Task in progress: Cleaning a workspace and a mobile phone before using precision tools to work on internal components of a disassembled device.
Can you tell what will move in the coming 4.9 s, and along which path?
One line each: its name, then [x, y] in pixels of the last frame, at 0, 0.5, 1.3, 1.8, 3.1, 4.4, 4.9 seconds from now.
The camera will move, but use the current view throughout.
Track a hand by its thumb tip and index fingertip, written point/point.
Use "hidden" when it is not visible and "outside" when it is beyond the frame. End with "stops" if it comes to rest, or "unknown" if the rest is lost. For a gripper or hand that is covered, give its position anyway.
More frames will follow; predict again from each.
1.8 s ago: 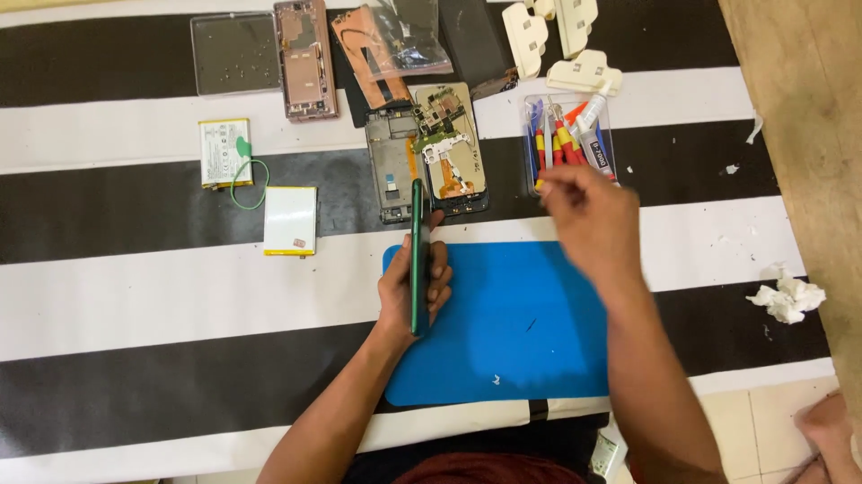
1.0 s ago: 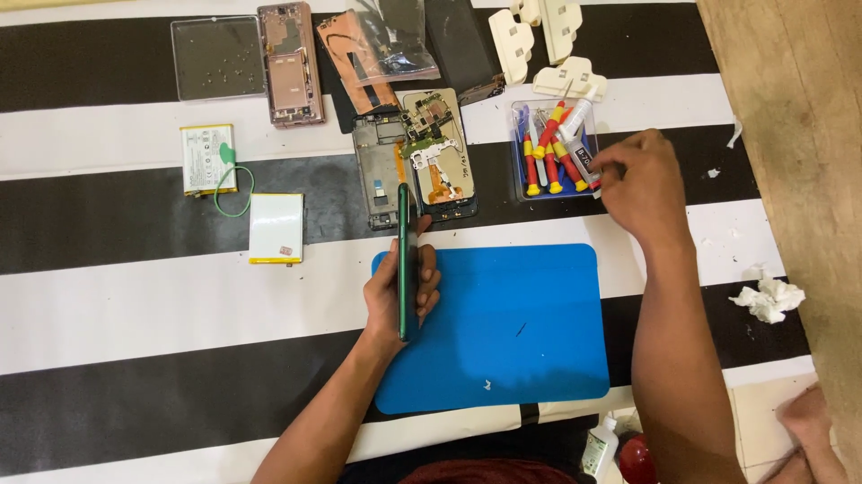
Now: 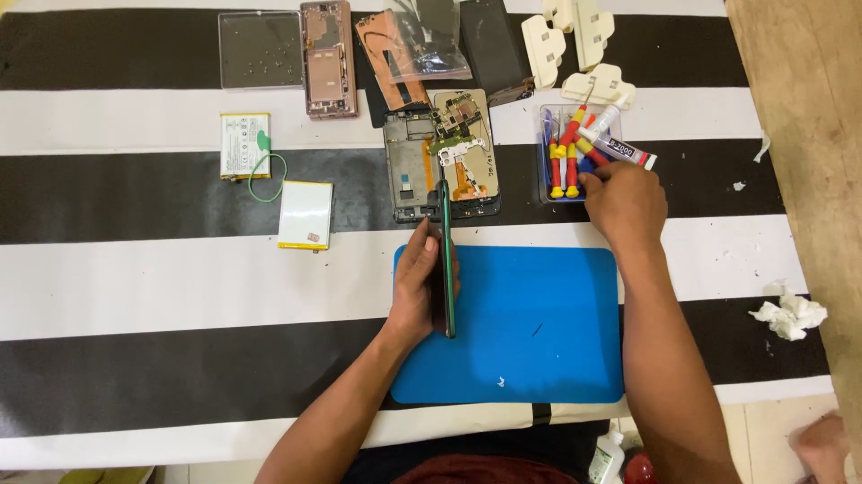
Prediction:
smartphone: [443, 262] [456, 266] [475, 291] [460, 285] [456, 299] [441, 293] [445, 292]
blue triangular pry pick: [589, 169] [617, 186] [503, 267] hidden [548, 229] [525, 236] [529, 236]
left hand: [432, 239]/[444, 215] [451, 254]/[457, 219] [467, 243]/[453, 201] [450, 236]/[454, 237] [441, 247]/[457, 221] [420, 226]/[445, 213] [424, 225]/[447, 213]
right hand: [585, 179]/[593, 179] [617, 191]/[615, 193] [495, 263]/[507, 272] [462, 297]/[473, 302] [539, 237]/[546, 221] [524, 240]/[524, 226] [530, 236]/[528, 225]

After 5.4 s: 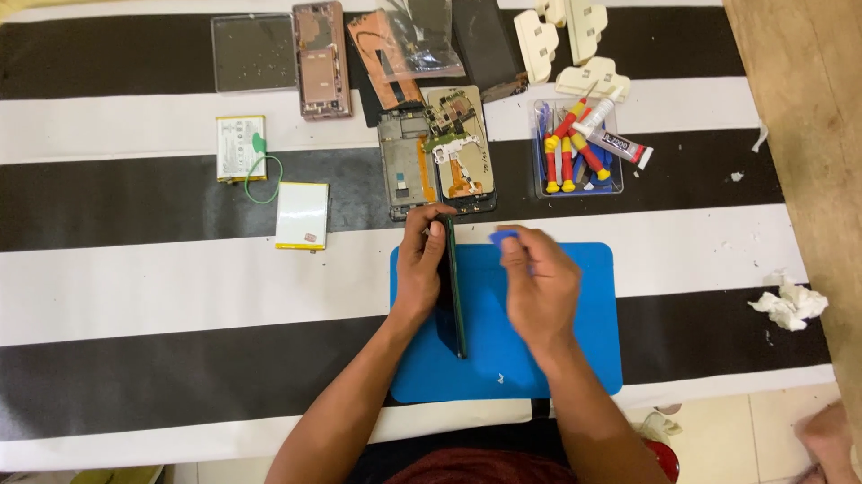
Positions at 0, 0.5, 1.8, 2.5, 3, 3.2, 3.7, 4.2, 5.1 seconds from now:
smartphone: [450, 286] [450, 292] [452, 286] [456, 286] [457, 285] [457, 284] [452, 290] [441, 287] [424, 266]
blue triangular pry pick: [502, 238] [463, 247] [470, 299] [482, 331] [484, 333] [479, 323] [501, 368] [499, 333] [487, 330]
left hand: [430, 221]/[450, 210] [435, 222]/[450, 211] [435, 227]/[440, 215] [436, 227]/[442, 222] [445, 231]/[440, 222] [446, 229]/[439, 217] [424, 226]/[424, 222] [446, 246]/[423, 216] [424, 243]/[369, 221]
right hand: [507, 237]/[496, 238] [469, 246]/[460, 230] [470, 306]/[468, 286] [481, 338]/[479, 318] [485, 339]/[484, 320] [481, 328]/[480, 310] [498, 370]/[504, 349] [490, 330]/[482, 327] [482, 337]/[483, 325]

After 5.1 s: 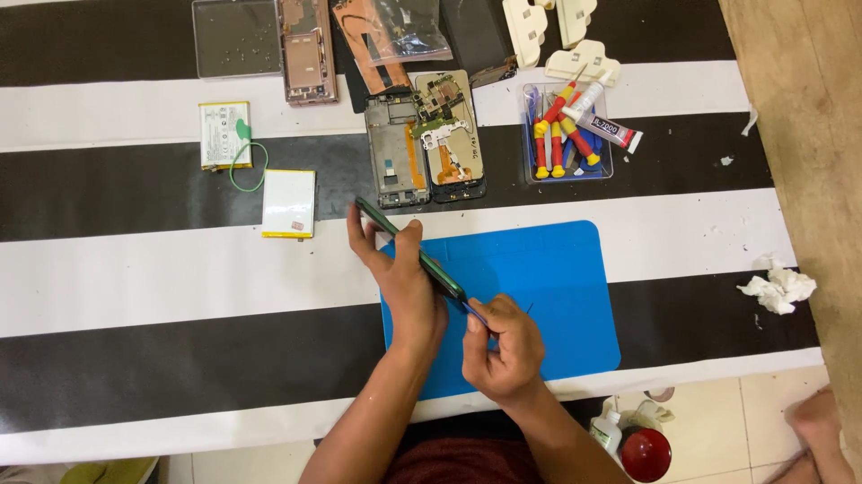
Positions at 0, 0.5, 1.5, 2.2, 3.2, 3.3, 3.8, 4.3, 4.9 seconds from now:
smartphone: [411, 250] [404, 239] [443, 261] [461, 271] [456, 262] [461, 265] [460, 265] [463, 263] [467, 257]
blue triangular pry pick: [475, 313] [461, 281] [474, 247] [492, 242] [505, 249] [504, 249] [512, 256] hidden hidden
left hand: [410, 226]/[355, 206] [416, 220]/[342, 189] [425, 240]/[411, 232] [477, 255]/[437, 237] [471, 244]/[433, 222] [477, 250]/[439, 226] [472, 243]/[436, 222] [478, 247]/[440, 222] [495, 265]/[466, 222]
right hand: [470, 320]/[471, 308] [464, 284]/[457, 286] [480, 248]/[467, 240] [503, 233]/[487, 234] [511, 247]/[496, 247] [512, 247]/[499, 246] [519, 254]/[503, 253] [506, 244]/[492, 241] [493, 230]/[481, 240]

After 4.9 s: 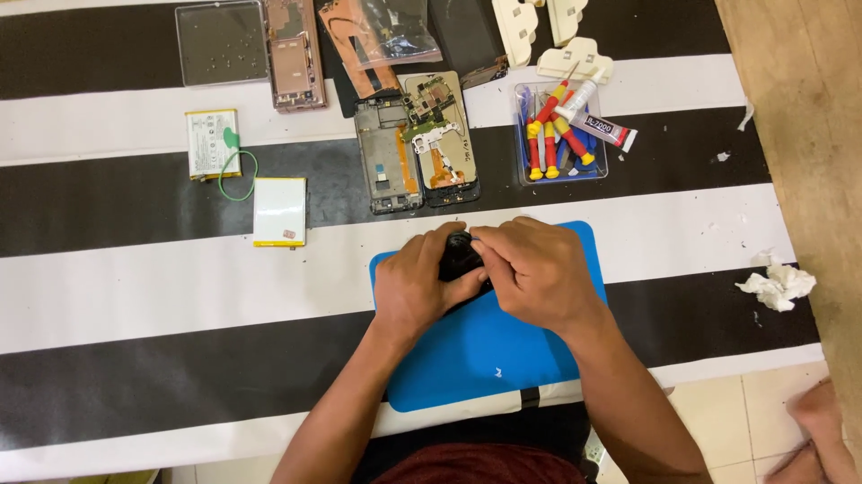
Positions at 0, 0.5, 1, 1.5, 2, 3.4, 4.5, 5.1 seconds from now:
smartphone: [459, 261] [468, 274] [434, 262] [435, 270] [420, 263] [371, 259] [416, 292] [422, 297]
dark phone back cover: hidden hidden hidden [459, 277] [439, 268] [545, 262] [567, 250] [567, 250]
blue triangular pry pick: hidden [480, 234] [500, 263] [499, 271] stops
left hand: [488, 268]/[457, 225] [494, 298]/[458, 217] [468, 247]/[419, 183] [460, 239]/[419, 192] [432, 226]/[388, 191] [326, 216]/[396, 184] [414, 280]/[390, 236] [422, 291]/[390, 254]
right hand: [483, 234]/[471, 246] [486, 235]/[478, 246] [496, 260]/[496, 240] [453, 297]/[442, 274] [450, 320]/[436, 283] [566, 321]/[556, 286] [535, 309]/[521, 303] [525, 319]/[521, 317]

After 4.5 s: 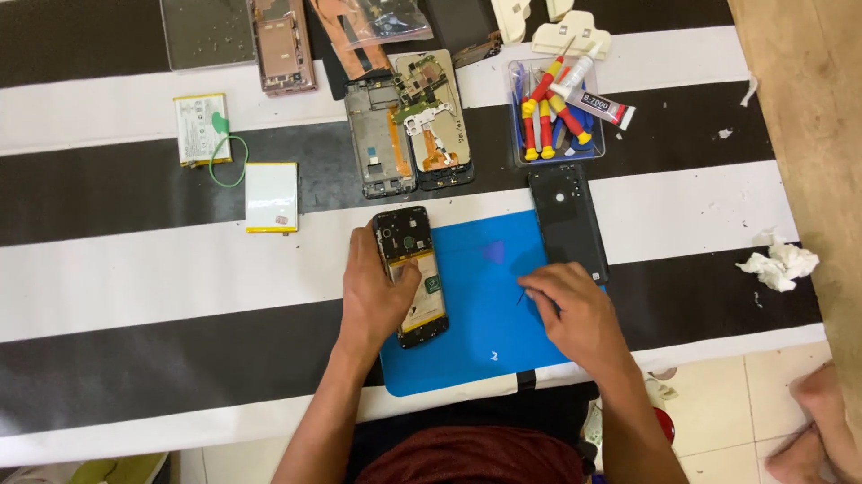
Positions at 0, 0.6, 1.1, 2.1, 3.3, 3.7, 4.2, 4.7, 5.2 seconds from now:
smartphone: [411, 276] [417, 280] [419, 273] [432, 297] [428, 290] stops
metal tweezers: hidden hidden hidden hidden hidden hidden hidden [545, 295] [563, 298]
left hand: [409, 264]/[384, 220] [417, 274]/[384, 238] [460, 298]/[390, 247] [458, 317]/[407, 270] [431, 318]/[385, 273] [420, 315]/[386, 270] [424, 315]/[388, 269] [432, 305]/[402, 259] [439, 297]/[413, 255]
right hand: [531, 291]/[517, 286] [522, 302]/[517, 299] [520, 300]/[516, 298] [530, 293]/[534, 276] [558, 224]/[552, 216] [540, 127]/[545, 125] [540, 140]/[557, 145] [542, 306]/[541, 295] [539, 295]/[543, 287]

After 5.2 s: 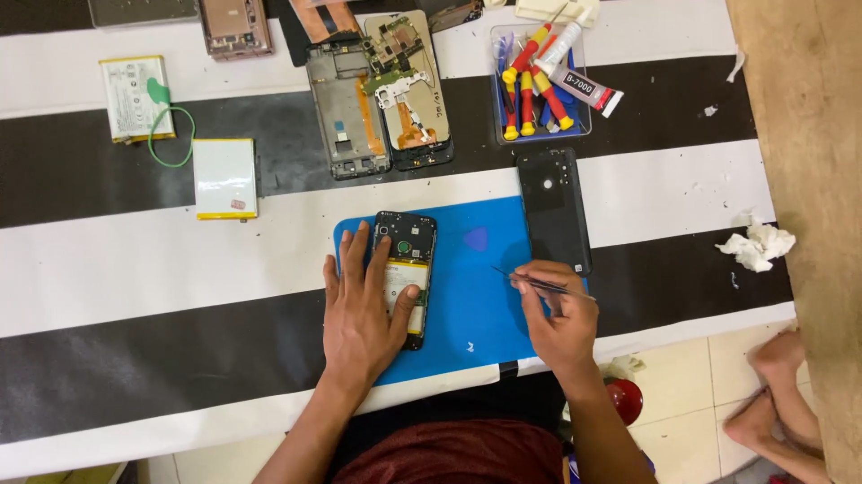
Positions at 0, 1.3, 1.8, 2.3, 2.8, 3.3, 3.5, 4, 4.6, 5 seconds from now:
smartphone: [404, 276] [404, 276] [404, 276] [404, 276] [403, 273] [418, 295] [423, 301] stops
metal tweezers: [545, 285] [517, 286] [538, 265] [495, 198] [507, 254] [507, 251] [506, 248] [498, 251] [457, 275] [465, 268]
thin black sliver part: [497, 269] [495, 272] [499, 265] [460, 220] stops
left hand: [415, 287]/[387, 242] [413, 286]/[389, 241] [412, 286]/[388, 242] [411, 285]/[382, 240] [428, 318]/[368, 274] [450, 337]/[385, 285] [390, 317]/[380, 280] [434, 356]/[427, 261] [429, 346]/[426, 258] [429, 344]/[428, 270]
right hand: [521, 283]/[525, 275] [506, 284]/[507, 278] [509, 262]/[512, 256] [476, 214]/[471, 204] [474, 264]/[474, 249] [474, 261]/[473, 250] [476, 259]/[475, 247] [474, 260]/[472, 247] [446, 298]/[435, 271] [454, 293]/[446, 263]

